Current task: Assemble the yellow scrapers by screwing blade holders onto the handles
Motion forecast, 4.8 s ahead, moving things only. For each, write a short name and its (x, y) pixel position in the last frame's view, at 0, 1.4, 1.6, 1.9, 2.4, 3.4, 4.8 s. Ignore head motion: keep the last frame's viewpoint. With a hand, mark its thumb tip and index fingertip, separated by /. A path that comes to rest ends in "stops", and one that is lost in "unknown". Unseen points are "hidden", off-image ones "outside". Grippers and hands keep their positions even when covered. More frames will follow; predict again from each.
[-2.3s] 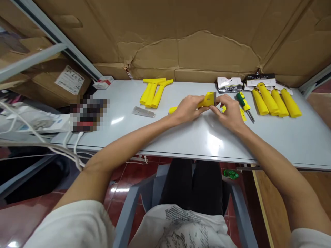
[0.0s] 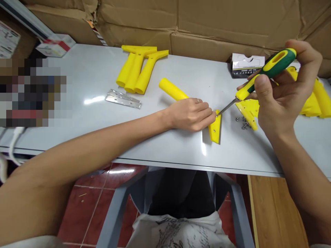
green and yellow screwdriver: (259, 80) hidden (250, 71) (254, 68) (254, 70) (254, 74) (252, 76)
left hand: (211, 115)/(207, 117) (209, 107)/(206, 111) (211, 107)/(204, 112) (210, 106)/(204, 112) (210, 106)/(203, 111) (212, 107)/(205, 112) (209, 111)/(207, 112)

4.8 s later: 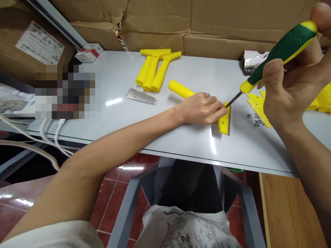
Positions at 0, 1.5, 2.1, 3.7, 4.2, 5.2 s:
green and yellow screwdriver: (266, 68) hidden (271, 70) (273, 64) (260, 73) (252, 73)
left hand: (219, 107)/(217, 109) (223, 106)/(215, 110) (222, 107)/(215, 111) (209, 113)/(220, 111) stops

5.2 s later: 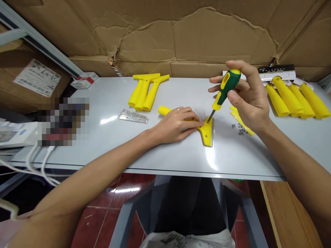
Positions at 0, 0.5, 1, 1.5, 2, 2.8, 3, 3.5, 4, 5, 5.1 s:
green and yellow screwdriver: (222, 95) (228, 95) (226, 94) (234, 89) (229, 91) (225, 92) (224, 93) (224, 94) (224, 96) (227, 93) (226, 92)
right hand: (230, 98)/(227, 66) (215, 102)/(229, 70) (217, 100)/(231, 65) (230, 87)/(254, 46) (231, 92)/(245, 53) (231, 97)/(237, 56) (225, 100)/(232, 60) (220, 103)/(232, 64) (215, 105)/(231, 65) (224, 96)/(238, 58) (224, 95)/(237, 59)

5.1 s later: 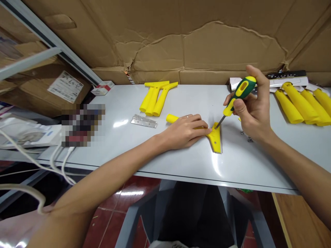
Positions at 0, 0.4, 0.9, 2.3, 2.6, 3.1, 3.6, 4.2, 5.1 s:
left hand: (205, 135)/(211, 132) (205, 135)/(211, 132) (205, 134)/(211, 131) (205, 135)/(211, 133) (206, 135)/(212, 133) (205, 134)/(211, 133) (203, 132)/(212, 132) (199, 130)/(210, 132) (200, 130)/(210, 132)
right hand: (232, 103)/(246, 69) (229, 111)/(240, 71) (221, 122)/(235, 72) (231, 108)/(246, 65) (231, 108)/(244, 67) (220, 115)/(235, 79) (224, 107)/(236, 76) (234, 104)/(243, 64) (233, 109)/(236, 74)

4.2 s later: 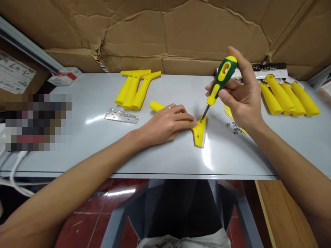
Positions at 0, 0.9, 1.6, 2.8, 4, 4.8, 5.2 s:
yellow scraper with metal blade: (183, 121) (183, 122) (183, 123) (181, 125) (181, 124) (181, 128) (182, 128)
green and yellow screwdriver: (218, 85) (211, 89) (204, 97) (216, 78) (210, 91) (209, 96) (231, 77)
left hand: (184, 124)/(196, 125) (185, 124)/(196, 125) (187, 125)/(197, 125) (188, 127)/(196, 126) (187, 126)/(196, 128) (185, 128)/(197, 127) (190, 131)/(197, 128)
right hand: (217, 93)/(226, 48) (216, 99)/(219, 60) (202, 110)/(209, 79) (214, 90)/(235, 46) (213, 107)/(228, 67) (203, 110)/(225, 73) (222, 88)/(249, 51)

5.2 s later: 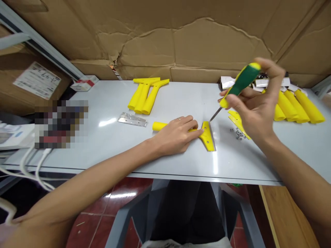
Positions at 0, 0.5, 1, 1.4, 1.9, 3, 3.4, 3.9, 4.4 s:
yellow scraper with metal blade: (188, 132) (182, 117) (173, 117) (173, 115) (156, 100) (174, 90) (173, 80) (173, 80) (188, 97)
green and yellow screwdriver: (235, 90) (224, 123) (222, 128) stops
black and white packaging card: (230, 83) (230, 83) (230, 83) (230, 83) (235, 85) (236, 86) (223, 86) (212, 92) (196, 108)
left hand: (196, 135)/(202, 132) (191, 119)/(197, 110) (192, 115)/(181, 115) (190, 114)/(185, 106) (161, 79)/(158, 88) (155, 82)/(154, 86) (150, 76)/(149, 81) (153, 76)/(150, 82) (172, 87)/(170, 90)
right hand: (227, 97)/(252, 66) (217, 115)/(215, 103) (213, 120)/(211, 110) (229, 101)/(229, 98) (233, 88)/(227, 79) (240, 84)/(242, 81) (229, 82)/(240, 80) (220, 89)/(229, 85) (205, 104)/(211, 100)

